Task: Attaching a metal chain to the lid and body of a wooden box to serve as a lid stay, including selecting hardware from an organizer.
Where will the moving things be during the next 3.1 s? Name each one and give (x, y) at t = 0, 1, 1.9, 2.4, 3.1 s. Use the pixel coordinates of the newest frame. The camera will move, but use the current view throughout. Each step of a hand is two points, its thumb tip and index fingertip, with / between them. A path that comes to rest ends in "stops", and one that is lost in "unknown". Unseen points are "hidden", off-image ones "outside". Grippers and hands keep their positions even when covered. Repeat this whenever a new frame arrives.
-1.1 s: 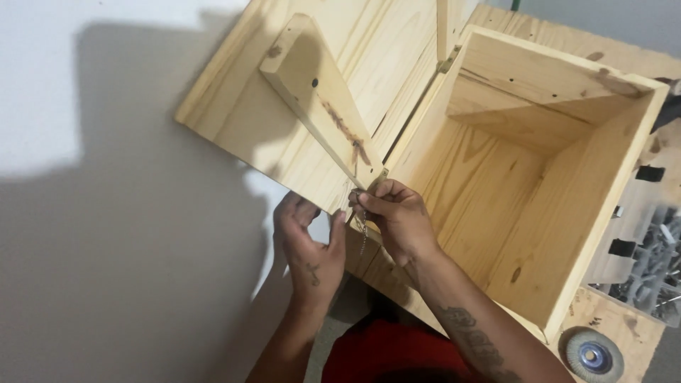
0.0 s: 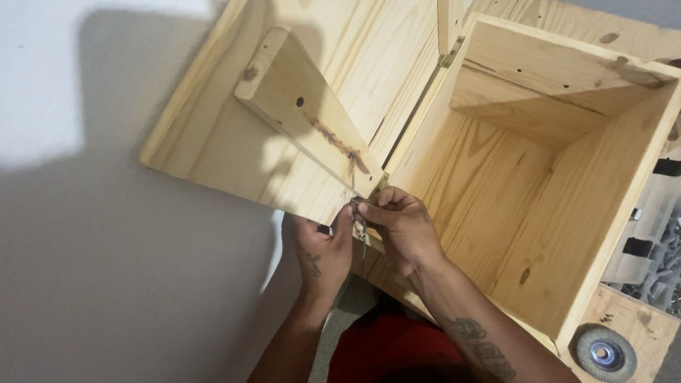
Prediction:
left hand: (346, 213)/(310, 187) (352, 220)/(336, 201) (348, 204)/(337, 190) (351, 216)/(333, 201) (352, 220)/(324, 196)

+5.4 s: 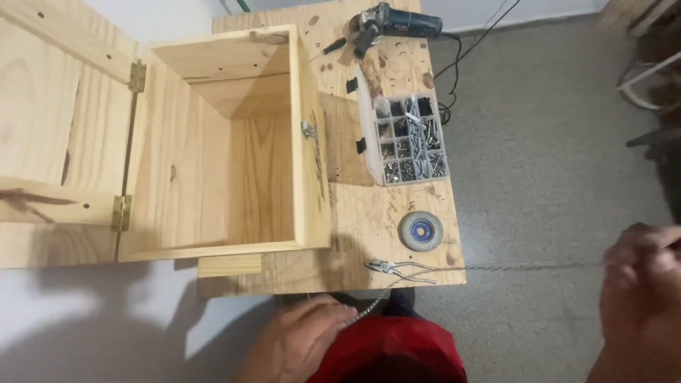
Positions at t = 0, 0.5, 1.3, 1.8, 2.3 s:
thin metal chain: (500, 267) (446, 233) (458, 174) (428, 183) (413, 203)
left hand: (346, 326)/(355, 315) (372, 241)/(386, 233) (468, 187)/(464, 179) (430, 191)/(428, 187) (402, 218)/(404, 217)
right hand: (651, 256)/(657, 245) (509, 243)/(521, 240) (471, 184)/(479, 180) (441, 181)/(442, 183) (425, 195)/(416, 197)

